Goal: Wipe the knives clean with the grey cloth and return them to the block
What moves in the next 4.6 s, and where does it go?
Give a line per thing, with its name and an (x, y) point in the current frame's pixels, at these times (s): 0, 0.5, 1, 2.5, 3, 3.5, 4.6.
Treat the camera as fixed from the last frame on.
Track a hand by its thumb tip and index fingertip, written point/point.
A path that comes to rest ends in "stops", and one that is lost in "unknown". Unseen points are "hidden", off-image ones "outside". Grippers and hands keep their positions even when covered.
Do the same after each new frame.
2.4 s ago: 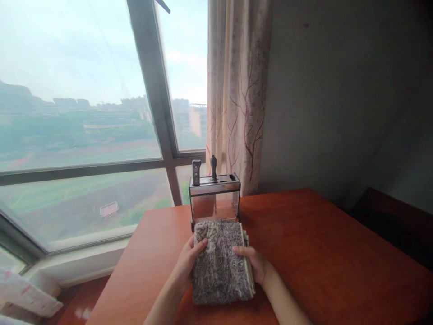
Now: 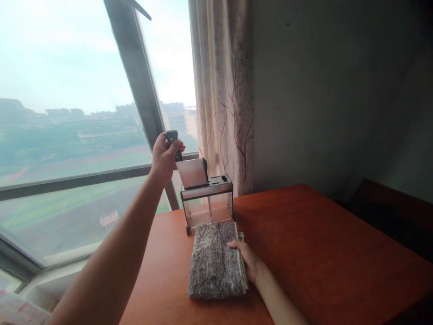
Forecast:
grey folded cloth: (217, 261) (217, 261) (217, 261) (229, 251) (239, 243) (249, 229) (237, 237)
steel cleaver with black handle: (189, 172) (179, 158) (179, 177) (207, 237) (218, 236) (219, 218) (231, 225)
left hand: (182, 141)/(178, 137) (162, 124)/(157, 119) (159, 144)/(153, 142) (170, 233)/(177, 226) (184, 238)/(195, 242) (190, 236)/(201, 233) (202, 241)/(209, 241)
right hand: (229, 244)/(221, 246) (229, 245)/(221, 246) (229, 244)/(221, 247) (240, 233)/(228, 232) (248, 231)/(238, 224) (263, 224)/(254, 217) (252, 234)/(244, 221)

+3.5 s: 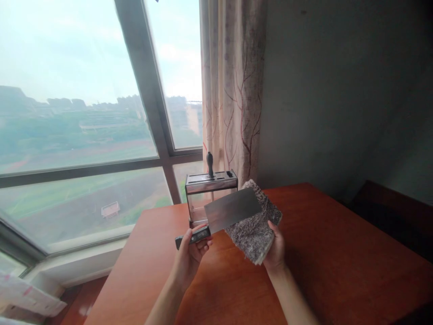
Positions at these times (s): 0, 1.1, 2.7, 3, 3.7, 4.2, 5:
grey folded cloth: (253, 225) (242, 233) (249, 235) (234, 244) (253, 232) (234, 237) (270, 218)
steel cleaver with black handle: (223, 213) (235, 221) (236, 222) (242, 230) (233, 219) (232, 219) (229, 218)
left hand: (194, 230)/(205, 227) (206, 235)/(212, 235) (203, 233)/(208, 237) (206, 235)/(208, 241) (200, 232)/(204, 235) stops
right hand: (268, 221)/(259, 213) (257, 230)/(249, 217) (261, 227)/(252, 219) (250, 230)/(242, 223) (266, 225)/(257, 218) (251, 226)/(238, 223) (286, 222)/(276, 213)

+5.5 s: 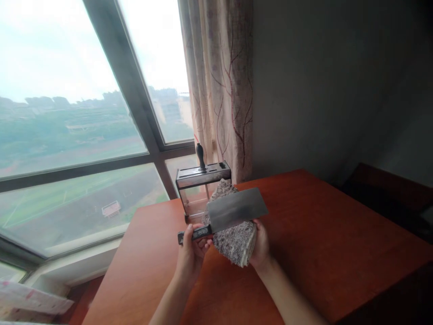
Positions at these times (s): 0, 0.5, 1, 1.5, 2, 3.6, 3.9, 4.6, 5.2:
grey folded cloth: (231, 227) (269, 205) (252, 204) (233, 215) (239, 213) hidden (257, 211) (247, 217) (247, 218)
steel cleaver with black handle: (227, 212) (224, 210) (223, 211) (223, 218) (226, 215) (218, 213) (212, 206) (219, 199) (223, 202)
left hand: (197, 227)/(201, 228) (192, 227)/(200, 224) (198, 229)/(206, 225) (201, 232)/(204, 228) (200, 231)/(207, 228) (189, 228)/(197, 225) (184, 226)/(192, 218) (195, 231)/(202, 220) (203, 233)/(206, 222)
right hand: (249, 216)/(238, 215) (284, 208)/(275, 199) (242, 226)/(246, 205) (230, 235)/(226, 208) (233, 231)/(229, 207) unknown

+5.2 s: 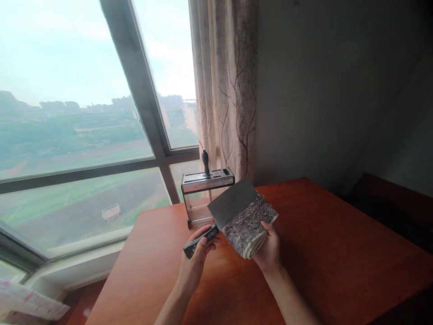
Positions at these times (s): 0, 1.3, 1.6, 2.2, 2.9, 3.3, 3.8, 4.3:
grey folded cloth: (250, 225) (263, 224) (262, 226) (257, 225) (257, 223) (259, 219) (260, 220) (243, 229)
steel cleaver with black handle: (227, 208) (245, 216) (238, 208) (238, 209) (241, 210) (243, 213) (228, 221) (234, 218)
left hand: (207, 238)/(209, 227) (225, 252)/(227, 237) (218, 244)/(219, 229) (216, 245)/(218, 230) (221, 245)/(223, 231) (217, 244)/(222, 235) (195, 235)/(203, 236) (211, 239)/(215, 235)
right hand: (263, 221)/(248, 215) (279, 216)/(265, 209) (275, 213)/(262, 207) (265, 215)/(252, 210) (260, 225)/(256, 218) (261, 216)/(260, 210) (260, 220)/(259, 213) (240, 230)/(240, 223)

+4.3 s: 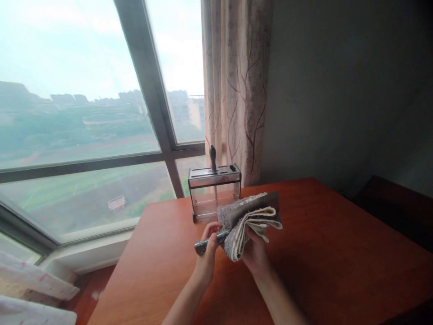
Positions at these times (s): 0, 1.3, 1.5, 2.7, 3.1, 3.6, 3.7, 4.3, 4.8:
grey folded cloth: (248, 225) (256, 223) (247, 226) (256, 224) (234, 232) (251, 229) (249, 231) (238, 233) (269, 219)
steel cleaver with black handle: (239, 214) (224, 203) (240, 212) (248, 216) (238, 209) (251, 217) (252, 217) (244, 207) (243, 215)
left hand: (216, 233)/(220, 229) (197, 224)/(203, 221) (210, 229)/(218, 227) (220, 236)/(222, 220) (211, 231)/(210, 217) (223, 236)/(222, 219) (224, 237)/(223, 220) (210, 232)/(211, 215) (210, 229)/(216, 220)
right hand: (245, 226)/(245, 219) (267, 226)/(258, 216) (251, 224)/(247, 217) (262, 218)/(254, 213) (232, 232)/(236, 221) (257, 223)/(248, 216) (254, 225)/(246, 218) (231, 234)/(237, 222) (272, 215)/(269, 208)

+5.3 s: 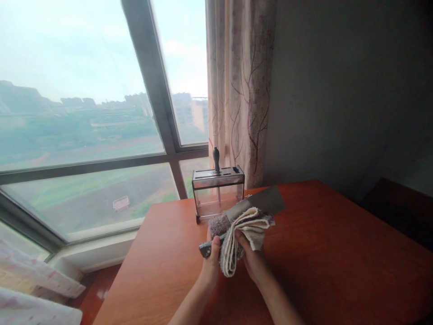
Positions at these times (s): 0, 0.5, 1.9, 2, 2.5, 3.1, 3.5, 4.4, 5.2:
grey folded cloth: (270, 221) (268, 222) (253, 239) (251, 239) (249, 246) (247, 244) (238, 254) (236, 249) (232, 248)
steel cleaver with black handle: (245, 208) (245, 215) (211, 230) (210, 230) (205, 234) (208, 247) (219, 267) hidden (204, 236)
left hand: (216, 235)/(216, 222) (211, 231)/(223, 229) (179, 222)/(186, 230) (179, 221)/(186, 231) (171, 220)/(177, 225) (174, 219)/(178, 230) (184, 217)/(194, 229) unknown

